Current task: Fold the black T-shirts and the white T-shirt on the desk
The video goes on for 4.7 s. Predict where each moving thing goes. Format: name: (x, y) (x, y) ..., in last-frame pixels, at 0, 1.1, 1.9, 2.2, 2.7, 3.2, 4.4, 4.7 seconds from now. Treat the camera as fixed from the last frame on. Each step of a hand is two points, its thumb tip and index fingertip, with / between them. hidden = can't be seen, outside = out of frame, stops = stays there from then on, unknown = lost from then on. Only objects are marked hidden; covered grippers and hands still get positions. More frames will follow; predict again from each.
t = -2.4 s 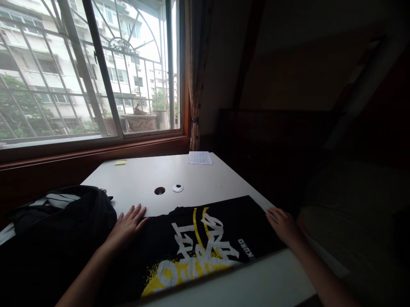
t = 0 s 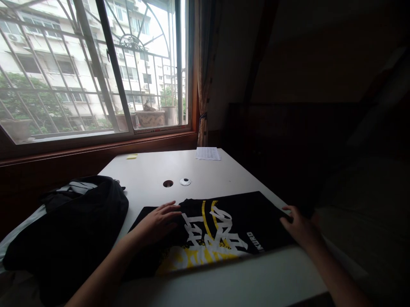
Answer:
black T-shirt with white and yellow print: (205, 232) (211, 229) (212, 228) (214, 228) (210, 231) (185, 234) (184, 242) (186, 241)
left hand: (176, 225)/(184, 215) (165, 216)/(167, 201) (152, 206)/(153, 198) (155, 210)/(158, 203) (154, 209)/(157, 199) (154, 210)/(157, 199) (157, 213)/(160, 199) (156, 213)/(160, 198)
right hand: (283, 216)/(284, 210) (289, 215)/(293, 213) (289, 215)/(290, 213) (290, 215)/(295, 214) (267, 194)/(274, 188) (154, 288)/(144, 258) (231, 233)/(224, 221) (231, 225)/(224, 213)

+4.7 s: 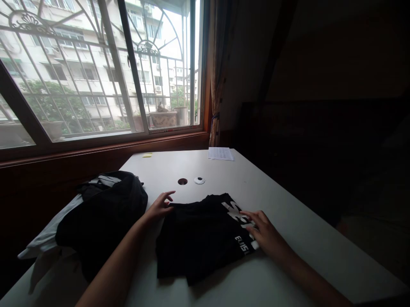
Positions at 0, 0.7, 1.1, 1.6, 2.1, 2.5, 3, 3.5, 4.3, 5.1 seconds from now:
black T-shirt with white and yellow print: (205, 236) (222, 237) (223, 238) (221, 238) stops
left hand: (175, 208)/(177, 194) (189, 234)/(189, 228) (193, 232)/(193, 233) (183, 217)/(183, 221) (189, 217)/(186, 218) (191, 217)/(187, 217) (186, 210)/(186, 210) (184, 223)/(191, 217) (181, 211)/(185, 212) (187, 214)/(188, 210)
right hand: (250, 225)/(241, 213) (238, 298)/(233, 277) (248, 282)/(239, 277) (246, 269)/(240, 269) (240, 288)/(230, 279) (237, 279)/(233, 283) (239, 263)/(232, 262) (242, 269)/(235, 269) (240, 263)/(234, 261) (215, 297)/(214, 295)

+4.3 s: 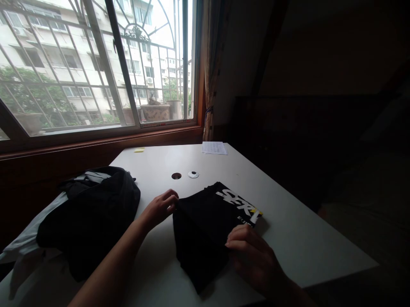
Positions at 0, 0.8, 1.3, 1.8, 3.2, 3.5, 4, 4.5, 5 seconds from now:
left hand: (175, 205)/(178, 206) (181, 208)/(181, 204) (180, 209)/(182, 204) (176, 207)/(183, 204) (179, 245)/(179, 238) (176, 201)/(174, 202) (172, 199)/(173, 198) (168, 196)/(169, 200) (165, 198)/(164, 202)
right hand: (233, 252)/(227, 251) (208, 285)/(207, 283) (208, 283)/(198, 248) outside/(182, 283) (230, 202)/(226, 200) (220, 193)/(216, 192) (211, 192)/(206, 192) stops

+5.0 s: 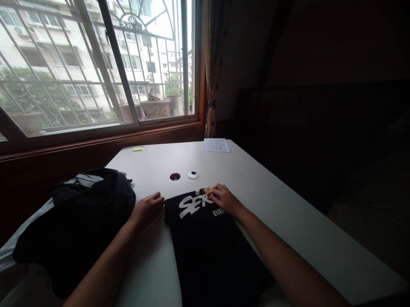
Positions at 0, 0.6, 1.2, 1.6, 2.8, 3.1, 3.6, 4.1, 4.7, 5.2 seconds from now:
left hand: (160, 202)/(160, 207) (165, 203)/(168, 204) (164, 202)/(169, 197) (163, 202)/(164, 204) (165, 199)/(167, 199) (188, 214)/(190, 201) (167, 207)/(166, 195) (167, 199)/(164, 198) (170, 202)/(167, 205) (166, 202)/(164, 207)

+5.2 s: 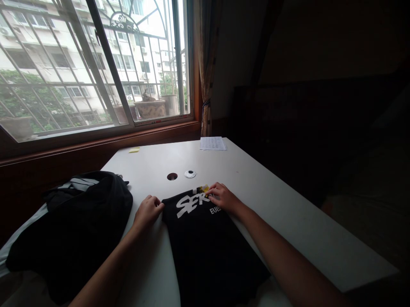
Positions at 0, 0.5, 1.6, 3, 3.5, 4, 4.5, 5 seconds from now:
left hand: (163, 203)/(161, 207) (180, 212)/(185, 205) (177, 210)/(181, 199) (167, 199)/(166, 200) (168, 205)/(172, 200) (169, 203)/(172, 200) (164, 200)/(166, 202) (156, 197)/(159, 198)

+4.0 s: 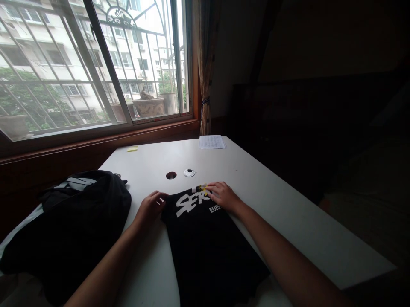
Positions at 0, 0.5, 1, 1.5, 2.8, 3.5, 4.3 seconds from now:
left hand: (168, 202)/(171, 199) (163, 199)/(165, 202) (155, 196)/(158, 197) (161, 203)/(165, 202) (171, 214)/(169, 200) (181, 212)/(176, 198) (162, 201)/(160, 192)
right hand: (209, 194)/(204, 188) (209, 194)/(204, 189) (209, 195)/(205, 189) (209, 195)/(205, 189) (210, 194)/(206, 184) (197, 203)/(195, 189) (211, 193)/(208, 184)

